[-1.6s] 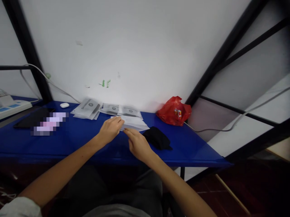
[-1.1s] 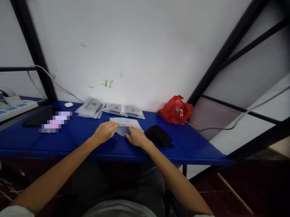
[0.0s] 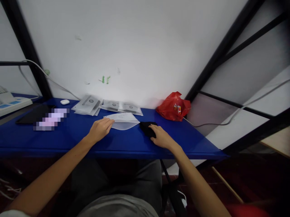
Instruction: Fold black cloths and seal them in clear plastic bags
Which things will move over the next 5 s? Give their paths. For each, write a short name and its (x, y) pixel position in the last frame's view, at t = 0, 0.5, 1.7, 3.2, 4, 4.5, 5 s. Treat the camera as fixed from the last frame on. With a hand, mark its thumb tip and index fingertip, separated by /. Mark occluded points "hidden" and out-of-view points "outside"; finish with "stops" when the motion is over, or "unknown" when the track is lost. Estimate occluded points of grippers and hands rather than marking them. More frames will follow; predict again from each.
black cloth: (148, 128) (147, 128) (128, 130) hidden hidden hidden hidden
left hand: (111, 123)/(114, 122) (112, 120)/(112, 122) (118, 121)/(118, 124) (121, 130)/(123, 131) (113, 129)/(116, 129) (113, 131)/(118, 131) (114, 131)/(118, 131)
right hand: (152, 137)/(148, 126) (152, 134)/(147, 125) (138, 138)/(126, 126) unknown

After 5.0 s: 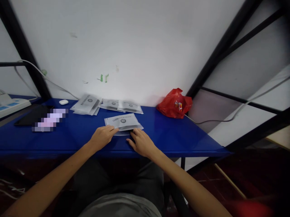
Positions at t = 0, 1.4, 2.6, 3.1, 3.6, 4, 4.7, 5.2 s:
frosted plastic bag with logo: (123, 122) (119, 122) (119, 122) (119, 122) (117, 123) (116, 122) (117, 120) (117, 120)
left hand: (113, 131)/(118, 130) (113, 131)/(118, 130) (113, 135)/(115, 132) (108, 132)/(112, 134) (109, 125)/(112, 129) (111, 126)/(112, 122) (115, 122)/(116, 123) (117, 122)/(119, 126)
right hand: (127, 139)/(130, 137) (126, 137)/(126, 130) (128, 136)/(127, 132) (126, 136)/(129, 133) (121, 131)/(118, 129) (124, 124)/(121, 124) (117, 125)/(115, 121) (118, 124)/(117, 124)

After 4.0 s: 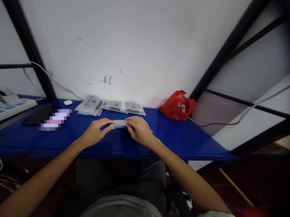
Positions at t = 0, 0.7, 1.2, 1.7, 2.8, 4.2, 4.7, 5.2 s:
frosted plastic bag with logo: (120, 124) (120, 122) (121, 121) (117, 123) (123, 120) (122, 122) (121, 129) (114, 132)
left hand: (114, 127)/(115, 124) (118, 123)/(120, 124) (120, 124)/(122, 127) (106, 119)/(106, 121) (112, 121)/(113, 124) (105, 129)/(110, 123) (124, 129)/(127, 125) (127, 130)/(127, 122)
right hand: (127, 125)/(124, 125) (121, 126)/(119, 122) (122, 125)/(120, 126) (130, 125)/(128, 127) (138, 126)/(136, 126) (139, 128)/(138, 128) (134, 120)/(134, 118) (138, 121)/(137, 120)

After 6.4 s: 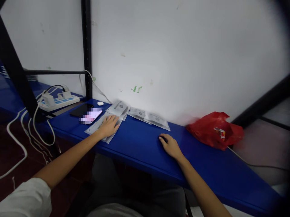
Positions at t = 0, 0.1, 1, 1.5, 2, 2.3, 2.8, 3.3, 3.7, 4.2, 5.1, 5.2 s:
frosted plastic bag with logo: (157, 121) (157, 121) (157, 119) (156, 124) (151, 132) (150, 131) (149, 131) (149, 131) (146, 132) (147, 132) (152, 134) (151, 133)
left hand: (120, 125)/(120, 119) (127, 126)/(128, 120) (147, 134)/(146, 130) (148, 134)/(152, 128) (141, 136)/(145, 137) (134, 132)/(139, 133) (148, 140)/(148, 138) (153, 140)/(152, 141) (147, 139)/(146, 139) (148, 140)/(146, 139) (137, 135)/(133, 137) (138, 138)/(134, 139)
right hand: (159, 137)/(158, 136) (159, 137)/(158, 135) (160, 127)/(158, 125) (159, 134)/(156, 132) (159, 143)/(157, 138) (163, 143)/(160, 141) (159, 144)/(157, 144) (161, 144)/(158, 144) (162, 144)/(157, 145) (159, 144)/(156, 143) (169, 142)/(167, 143) (170, 141)/(168, 142)

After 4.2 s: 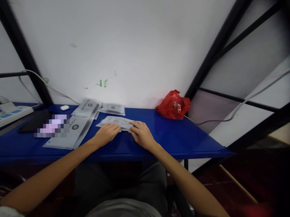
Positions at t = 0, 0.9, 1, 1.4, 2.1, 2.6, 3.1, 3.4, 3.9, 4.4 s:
frosted plastic bag with logo: (117, 124) (123, 124) (122, 123) (126, 125) (128, 129) (128, 130) (97, 115) (96, 115) (97, 120) (97, 120)
left hand: (120, 131)/(119, 131) (108, 130)/(106, 133) (110, 132)/(107, 134) (121, 124)/(120, 120) (120, 125)/(118, 127) (115, 124)/(114, 128) (92, 103)/(91, 104) (105, 117)/(103, 114) (120, 127)/(120, 122) (121, 125)/(124, 119)
right hand: (130, 131)/(128, 132) (140, 127)/(139, 128) (140, 125)/(139, 126) (136, 131)/(136, 130) (133, 129)/(135, 131) (133, 130)/(130, 127) (139, 128)/(137, 126) (139, 124)/(139, 123) (148, 127)/(149, 123) (149, 127)/(149, 123)

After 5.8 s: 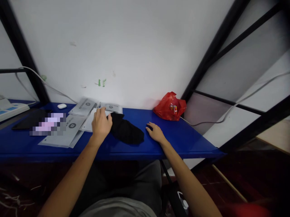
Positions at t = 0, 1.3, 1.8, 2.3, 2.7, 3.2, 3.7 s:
black cloth: (126, 130) (130, 128) (128, 125) (128, 135) (128, 125) (129, 125) (128, 131)
left hand: (111, 115)/(109, 111) (113, 123)/(114, 123) (112, 117)/(113, 117) (113, 138)/(114, 133) (115, 129)/(114, 127) (112, 124)/(113, 127) (116, 126)/(114, 120)
right hand: (147, 127)/(146, 124) (145, 127)/(143, 123) (143, 118)/(141, 118) (143, 137)/(142, 133) (137, 130)/(138, 128) (144, 132)/(145, 134) (145, 127)/(146, 122)

